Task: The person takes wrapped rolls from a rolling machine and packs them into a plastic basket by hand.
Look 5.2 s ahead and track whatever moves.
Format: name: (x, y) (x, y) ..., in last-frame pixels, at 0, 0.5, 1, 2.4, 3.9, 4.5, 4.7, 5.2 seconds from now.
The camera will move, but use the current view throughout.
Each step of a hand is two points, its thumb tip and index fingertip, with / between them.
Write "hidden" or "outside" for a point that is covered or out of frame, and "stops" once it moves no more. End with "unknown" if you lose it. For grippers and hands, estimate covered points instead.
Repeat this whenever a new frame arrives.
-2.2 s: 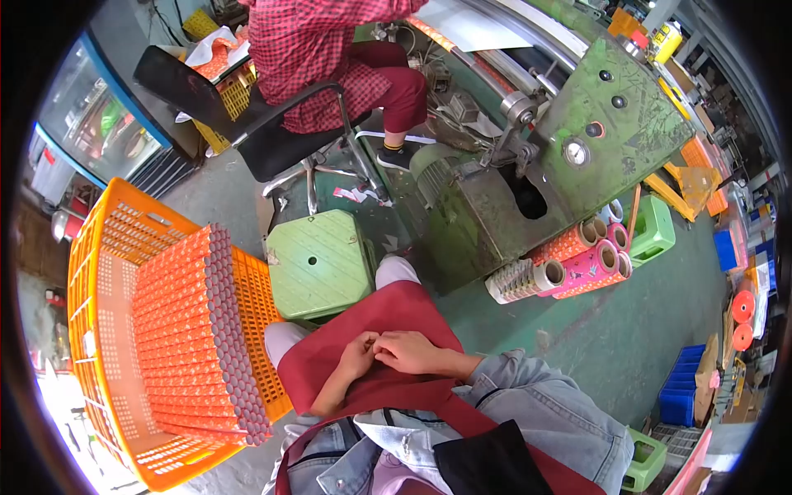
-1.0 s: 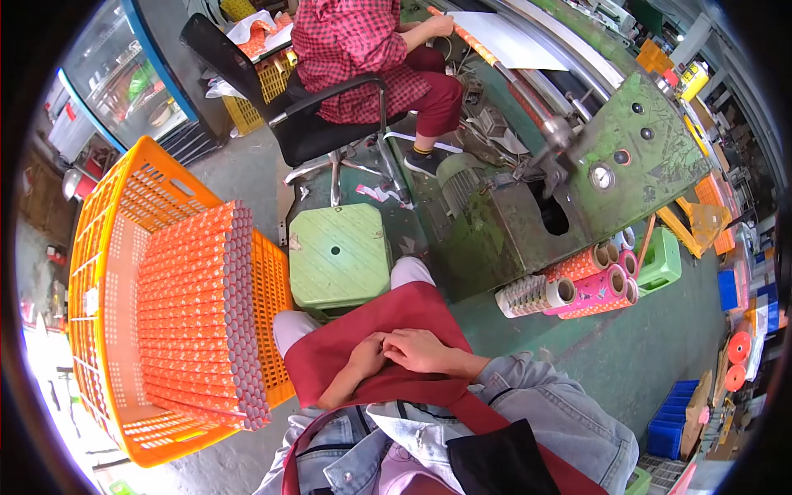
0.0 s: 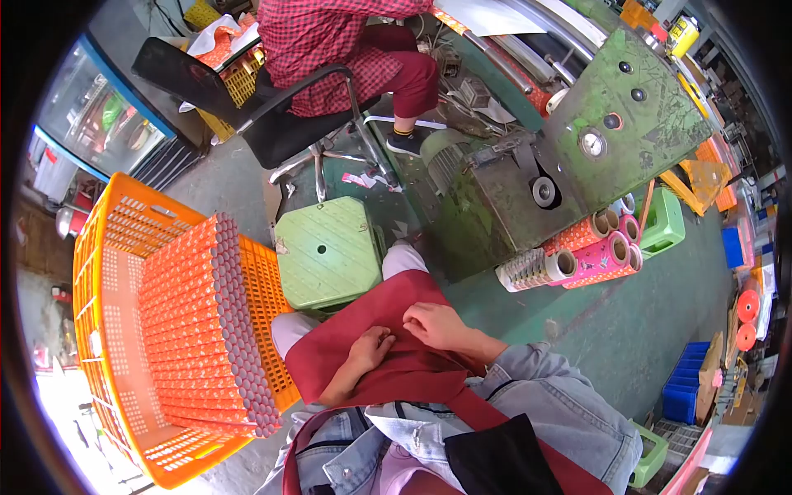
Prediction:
left hand: (392, 339)/(388, 333) (396, 333)/(392, 326) (384, 314)/(378, 310) (389, 326)/(382, 320) (248, 426)/(248, 438) (247, 421)/(244, 435) (249, 426)/(247, 438) (250, 406)/(252, 411)
right hand: (407, 327)/(409, 322) (437, 285)/(443, 278) (435, 65)/(440, 56) (378, 278)/(367, 254) unknown

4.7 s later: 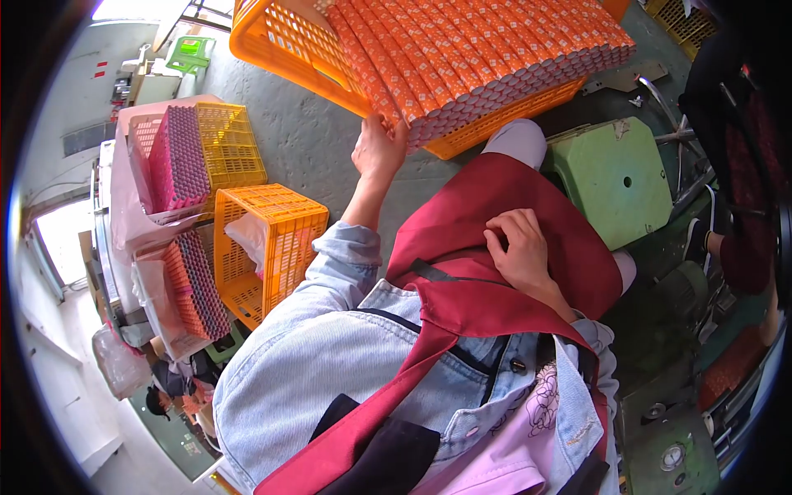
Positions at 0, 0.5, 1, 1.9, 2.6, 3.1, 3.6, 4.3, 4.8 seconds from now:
left hand: (402, 124)/(379, 123) (454, 137)/(443, 137) (541, 244)/(538, 235) (540, 244)/(537, 235) (539, 244)/(537, 235) (539, 244)/(537, 236) (540, 244)/(540, 236) (550, 247)/(546, 237) (547, 244)/(543, 236)
right hand: (491, 233)/(495, 227) (500, 240)/(503, 234) (559, 282)/(562, 279) (553, 278)/(555, 277) (553, 279)/(555, 277) (553, 278)/(555, 277) (550, 281)/(550, 280) (562, 281)/(563, 282) (557, 279)/(558, 280)

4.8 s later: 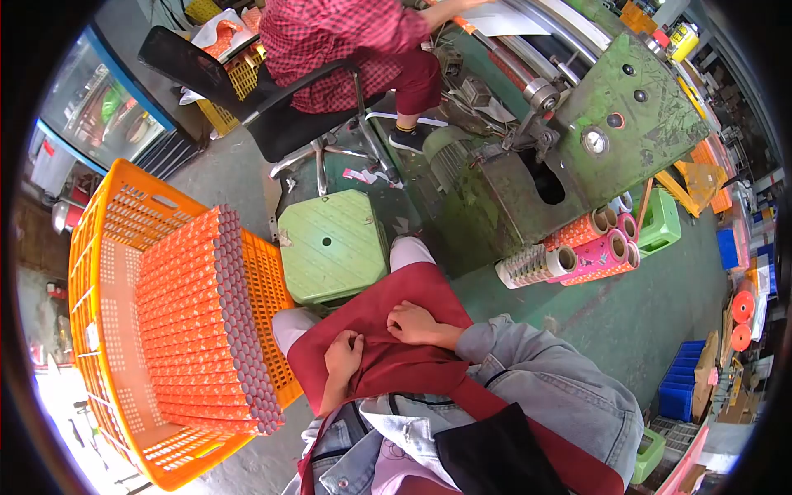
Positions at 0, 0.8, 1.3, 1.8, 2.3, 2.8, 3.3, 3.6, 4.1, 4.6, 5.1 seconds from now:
orange patterned wrapping paper roll: hidden hidden hidden hidden hidden (451, 12) (451, 12) (451, 12) (451, 12) (522, 80) (568, 215)
right hand: (392, 330)/(394, 328) (392, 331)/(394, 327) (392, 330)/(393, 327) (392, 330)/(394, 326) (393, 329)/(395, 326) (393, 330)/(395, 326) (391, 329)/(393, 326) (391, 327)/(392, 324) (429, 281)/(433, 277) (507, 72)/(516, 64) (561, 249)/(563, 238)

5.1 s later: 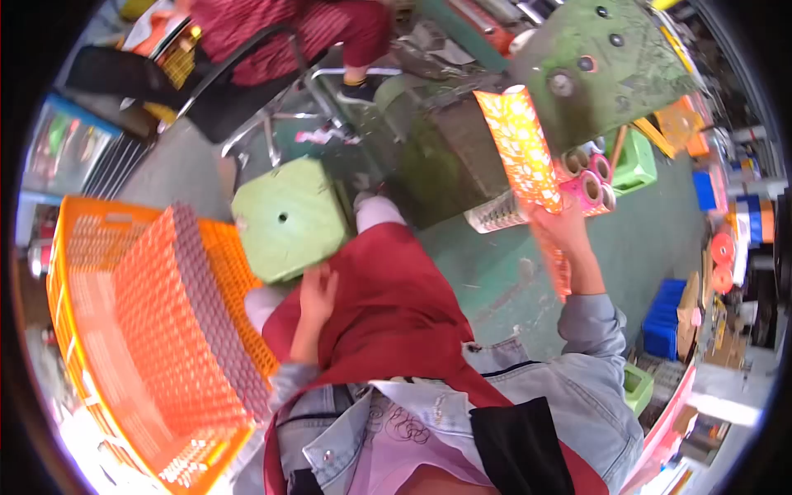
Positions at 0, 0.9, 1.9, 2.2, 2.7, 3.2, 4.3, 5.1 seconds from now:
orange patterned wrapping paper roll: (535, 186) hidden (220, 348) (241, 390) (237, 422) (227, 438) (214, 432) (215, 432)
left hand: (334, 276)/(328, 274) (192, 251)/(176, 262) (206, 384)/(179, 366) (214, 411)/(191, 394) (202, 442)/(185, 427) (216, 435)/(209, 435) (198, 423)/(189, 423) (223, 432)/(218, 432)
right hand: (529, 205)/(532, 191) (228, 260)/(228, 254) (232, 313)/(221, 302) (256, 364)/(246, 356) (274, 406)/(272, 396) (272, 434)/(268, 428) (261, 433)/(256, 426) (251, 440)/(250, 428)

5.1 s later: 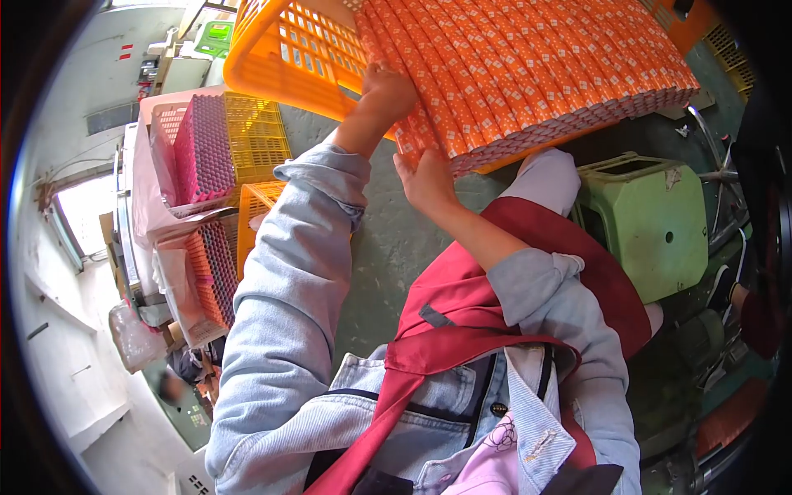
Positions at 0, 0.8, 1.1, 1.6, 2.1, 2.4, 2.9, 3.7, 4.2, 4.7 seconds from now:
orange patterned wrapping paper roll: (398, 93) (406, 116) (410, 115) (404, 108) (404, 109) (408, 107) hidden hidden hidden hidden
orange patterned wrapping paper roll: hidden hidden hidden hidden hidden hidden hidden (695, 489) outside (661, 452)
left hand: (397, 101)/(391, 89) (407, 87)/(398, 59) (410, 82)/(398, 57) (412, 70)/(393, 52) (436, 67)/(421, 55) (448, 69)/(425, 56) (603, 221)/(610, 188) (584, 286)/(595, 271) (623, 307)/(629, 292) unknown
right hand: (398, 158)/(417, 152) (417, 185)/(432, 170) (422, 172)/(441, 173) (414, 169)/(420, 193) (453, 195)/(463, 195) (459, 207)/(466, 204) (594, 282)/(595, 283) unknown

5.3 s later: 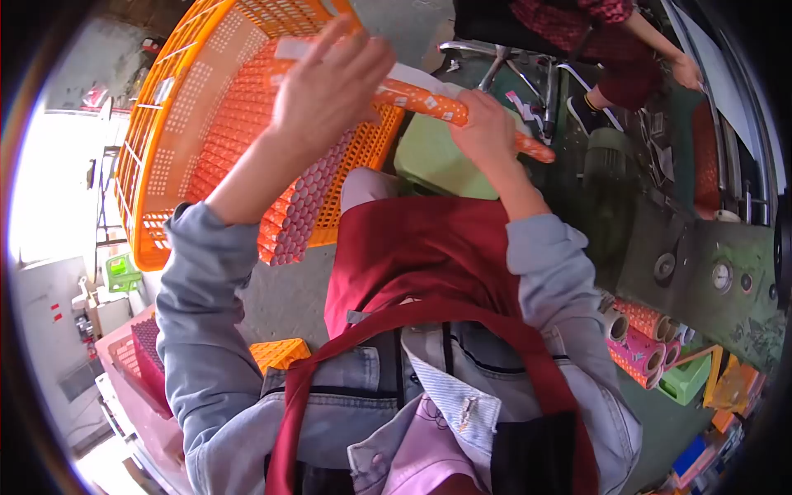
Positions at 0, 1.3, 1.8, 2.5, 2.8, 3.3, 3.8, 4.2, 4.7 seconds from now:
orange patterned wrapping paper roll: (421, 100) (344, 56) (334, 56) (327, 57) hidden hidden hidden hidden hidden
left hand: (375, 84)/(384, 50) (300, 60)/(303, 46) (297, 61)/(298, 53) (275, 60)/(272, 51) (296, 40)/(292, 24) (480, 202)/(484, 198) (445, 231)/(445, 230) stops
right hand: (456, 111)/(463, 103) (368, 65)/(378, 70) (387, 67)/(388, 52) (362, 61)/(361, 47) (411, 89)/(415, 89) (487, 197)/(481, 202) (504, 242)/(497, 244) (494, 243)/(488, 246) (494, 242)/(487, 245)

